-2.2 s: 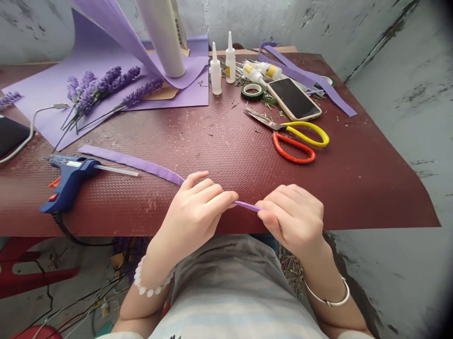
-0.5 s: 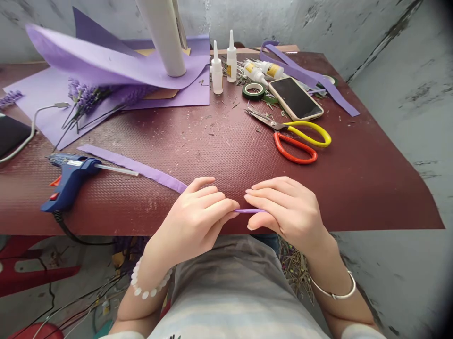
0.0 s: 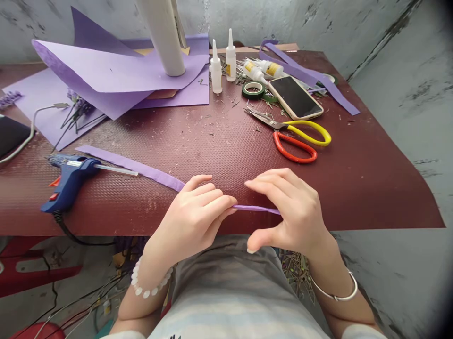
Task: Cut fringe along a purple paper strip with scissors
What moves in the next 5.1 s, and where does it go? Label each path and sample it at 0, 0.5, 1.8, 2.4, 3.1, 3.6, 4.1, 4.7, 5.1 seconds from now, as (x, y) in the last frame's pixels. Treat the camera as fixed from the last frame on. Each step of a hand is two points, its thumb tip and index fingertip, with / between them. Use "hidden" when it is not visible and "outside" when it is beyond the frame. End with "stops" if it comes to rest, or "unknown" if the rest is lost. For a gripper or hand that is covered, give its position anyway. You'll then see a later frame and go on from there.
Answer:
long folded purple paper strip: (180, 186) (178, 185) (180, 187) (178, 184) (180, 185) (175, 182) (177, 182) (177, 182) (230, 196)
left hand: (232, 203)/(236, 209) (227, 201)/(232, 208) (233, 206)/(234, 211) (228, 200)/(226, 206) (230, 201)/(229, 203) (225, 196)/(225, 200) (223, 195)/(226, 197) (225, 196)/(227, 198) (217, 193)/(229, 195)
right hand: (236, 235)/(251, 196) (308, 241)/(269, 173) (260, 220)/(253, 219) (260, 268)/(263, 160) (260, 205)/(272, 222) (245, 222)/(266, 152) (265, 188)/(262, 197) (264, 191)/(259, 206) (247, 205)/(275, 158)

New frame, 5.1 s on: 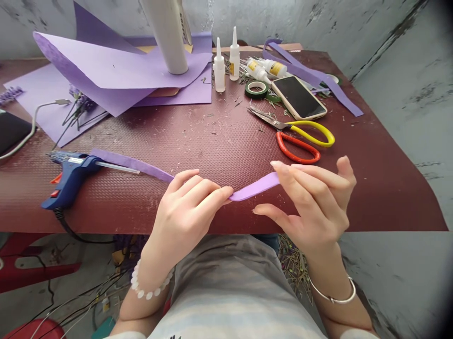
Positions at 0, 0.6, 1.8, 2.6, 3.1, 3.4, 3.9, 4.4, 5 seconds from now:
long folded purple paper strip: (234, 196) (238, 197) (242, 196) (243, 189) (253, 193) (235, 185) (249, 187) (251, 193) (257, 190)
left hand: (220, 192)/(232, 195) (236, 198)/(242, 190) (229, 194)/(238, 198) (236, 189)/(237, 197) (234, 189)/(240, 190) (216, 178)/(222, 188) (231, 186)/(236, 193) (236, 190)/(240, 194) (227, 188)/(236, 193)
right hand: (250, 204)/(282, 158) (268, 192)/(266, 205) (262, 192)/(257, 198) (266, 191)/(263, 197) (271, 187)/(268, 198) (276, 184)/(273, 183) (272, 180)/(269, 180) (257, 189)/(255, 182) (264, 184)/(258, 191)

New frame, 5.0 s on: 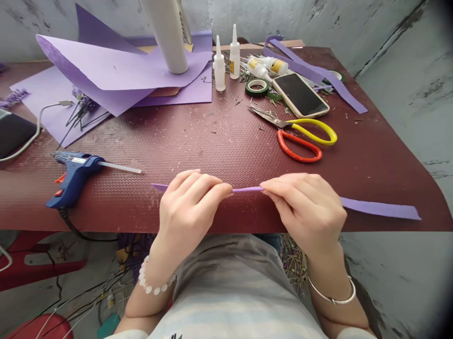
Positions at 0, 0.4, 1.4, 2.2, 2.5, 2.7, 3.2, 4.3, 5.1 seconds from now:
long folded purple paper strip: (256, 189) (335, 199) (348, 202) (283, 148) (298, 157) (282, 168) (264, 159) (230, 193) (228, 197)
left hand: (226, 187)/(235, 193) (225, 189)/(237, 193) (214, 179)/(212, 161) unknown
right hand: (264, 183)/(258, 190) (260, 185)/(255, 191) (268, 178)/(267, 187) (281, 156)/(281, 162) (271, 121)/(268, 93) (242, 99)/(227, 103) (225, 77)/(222, 82) (255, 88)/(241, 99) unknown

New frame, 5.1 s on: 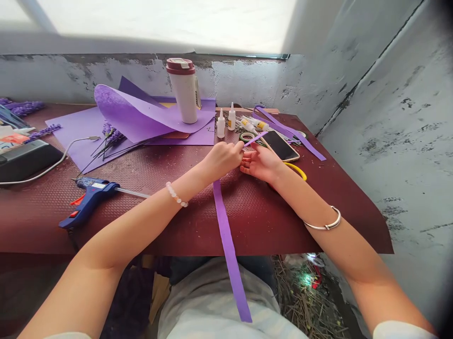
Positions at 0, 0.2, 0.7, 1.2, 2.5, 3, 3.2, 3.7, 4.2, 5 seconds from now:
long folded purple paper strip: (224, 224) (223, 222) (223, 225) (222, 222) (189, 187) (196, 187) (199, 183) (203, 180) (208, 179) (191, 187)
left hand: (232, 151)/(235, 159) (232, 149)/(232, 153) (230, 148)/(232, 151) (231, 150)/(230, 155) (233, 150)/(232, 161) (233, 152)/(233, 163) (230, 144)/(231, 150) (238, 144)/(236, 158) (228, 134)/(225, 143) (240, 148)/(239, 157)

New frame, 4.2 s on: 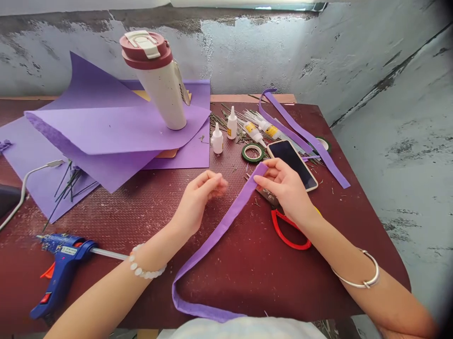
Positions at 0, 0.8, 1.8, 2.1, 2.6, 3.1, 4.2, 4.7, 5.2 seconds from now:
long folded purple paper strip: (200, 252) (179, 268) (183, 267) (181, 265) (175, 264) stops
scissors with red and yellow handles: (277, 208) (277, 208) (278, 204) (260, 192) (265, 189) (262, 190) (264, 203) (266, 204) (268, 206)
left hand: (225, 176)/(222, 188) (242, 194)/(241, 199) (232, 184)/(230, 186) (228, 174)/(223, 191) (228, 177)/(229, 186) (227, 178)/(228, 187) (237, 193)/(233, 207) stops
right hand: (249, 177)/(258, 170) (251, 182)/(257, 188) (288, 218)/(296, 215) (272, 203)/(270, 196) (267, 196)/(267, 191) (246, 212)/(260, 190) (273, 207)/(269, 209) stops

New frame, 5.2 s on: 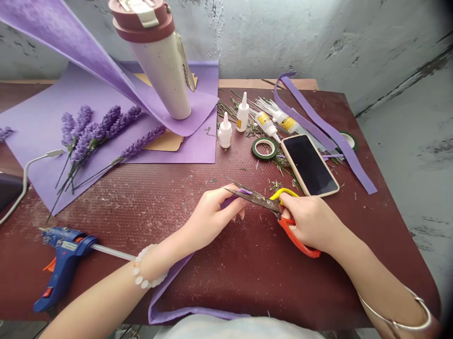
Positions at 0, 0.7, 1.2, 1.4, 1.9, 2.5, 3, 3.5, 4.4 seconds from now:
scissors with red and yellow handles: (277, 209) (279, 210) (282, 216) (282, 217) (284, 222) stops
left hand: (248, 198)/(241, 212) (250, 199)/(244, 212) (246, 193)/(250, 214) (245, 191)/(253, 211) (247, 195)/(257, 216) (249, 191)/(256, 216) (250, 190)/(255, 215) (244, 184)/(255, 212) (245, 184)/(253, 213)
right hand: (283, 213)/(281, 216) (285, 211)/(285, 220) (281, 227)/(293, 229) (278, 241)/(289, 232) (285, 267)/(292, 238) (283, 252)/(293, 242) (278, 251)/(296, 240) (280, 255)/(292, 243) (284, 257)/(287, 245)

